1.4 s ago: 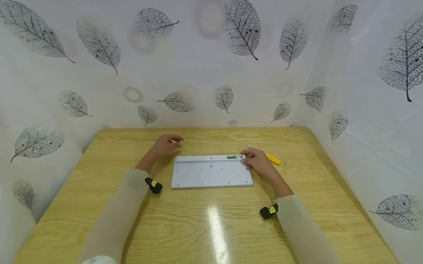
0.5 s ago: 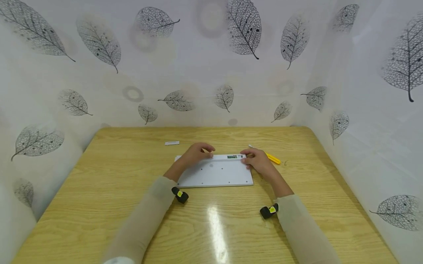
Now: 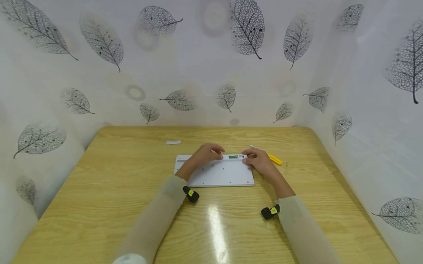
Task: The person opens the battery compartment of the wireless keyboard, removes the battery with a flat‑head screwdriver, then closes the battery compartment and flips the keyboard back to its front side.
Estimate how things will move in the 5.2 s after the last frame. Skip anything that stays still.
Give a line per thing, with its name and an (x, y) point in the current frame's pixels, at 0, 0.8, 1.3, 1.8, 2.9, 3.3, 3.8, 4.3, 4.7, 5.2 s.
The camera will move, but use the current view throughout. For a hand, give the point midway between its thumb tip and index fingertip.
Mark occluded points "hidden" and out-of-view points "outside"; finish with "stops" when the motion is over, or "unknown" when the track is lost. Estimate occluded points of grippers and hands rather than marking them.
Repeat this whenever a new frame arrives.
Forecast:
yellow-handled screwdriver: (270, 157) (270, 157) (270, 157) (267, 155) (269, 150) (273, 145) (268, 141) (251, 138) (249, 141) (247, 142)
right hand: (242, 157) (245, 154) (266, 148) (275, 156) (276, 151) (279, 137) (277, 128) (257, 126) (254, 130) (250, 132)

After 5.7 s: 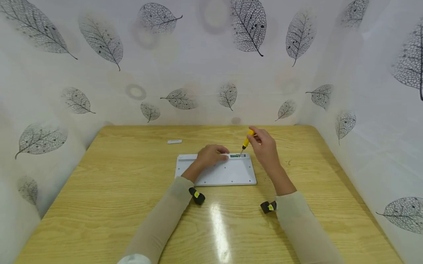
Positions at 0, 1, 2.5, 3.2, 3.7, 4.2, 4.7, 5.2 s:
yellow-handled screwdriver: (247, 142) (253, 143) (258, 152) (260, 151) (262, 149) (260, 149) (261, 154) (260, 161)
right hand: (248, 132) (256, 132) (268, 146) (269, 145) (270, 142) (268, 143) (268, 152) (266, 164)

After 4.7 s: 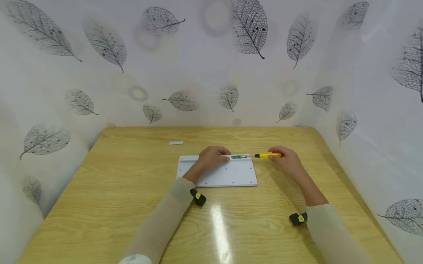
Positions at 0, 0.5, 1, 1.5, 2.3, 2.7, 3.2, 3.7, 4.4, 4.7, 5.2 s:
yellow-handled screwdriver: (262, 155) (261, 162) (266, 161) (291, 162) (303, 167) stops
right hand: (269, 153) (267, 165) (271, 166) (294, 166) (305, 170) (305, 170) (302, 162) (268, 157) (246, 155) stops

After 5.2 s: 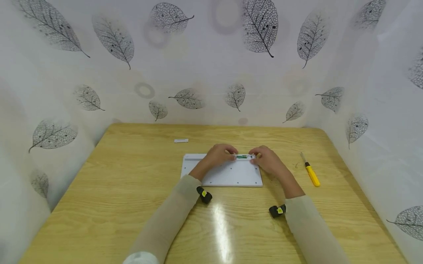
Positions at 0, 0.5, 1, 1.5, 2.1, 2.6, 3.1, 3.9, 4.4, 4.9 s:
green battery: (242, 157) (243, 157) (244, 156) (243, 156) (243, 155) (239, 153) (237, 152) (226, 155) (203, 150) (181, 149)
left hand: (237, 156) (243, 157) (245, 158) (245, 158) (246, 156) (241, 155) (237, 154) (225, 156) (202, 151) (180, 150)

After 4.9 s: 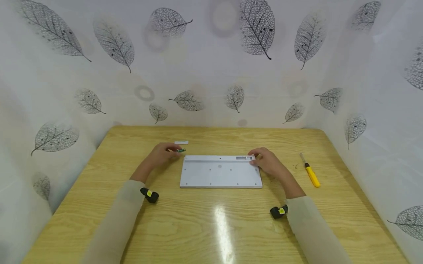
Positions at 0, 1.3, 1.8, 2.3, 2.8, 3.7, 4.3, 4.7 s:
white battery cover: (181, 142) (181, 142) (181, 142) (181, 142) (183, 143) (183, 142) (198, 143) (207, 145)
left hand: (180, 152) (176, 150) (175, 149) (178, 142) (180, 142) (181, 140) (196, 142) (205, 145)

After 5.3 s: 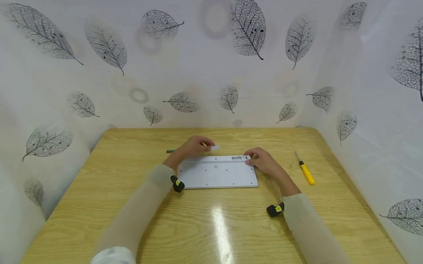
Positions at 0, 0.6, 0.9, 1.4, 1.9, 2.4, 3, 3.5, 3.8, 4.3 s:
white battery cover: (214, 148) (228, 150) (233, 152) (240, 155) stops
left hand: (212, 148) (226, 149) (231, 152) (239, 154) (240, 155) (240, 156) (240, 156) (240, 157) (240, 156) (244, 157)

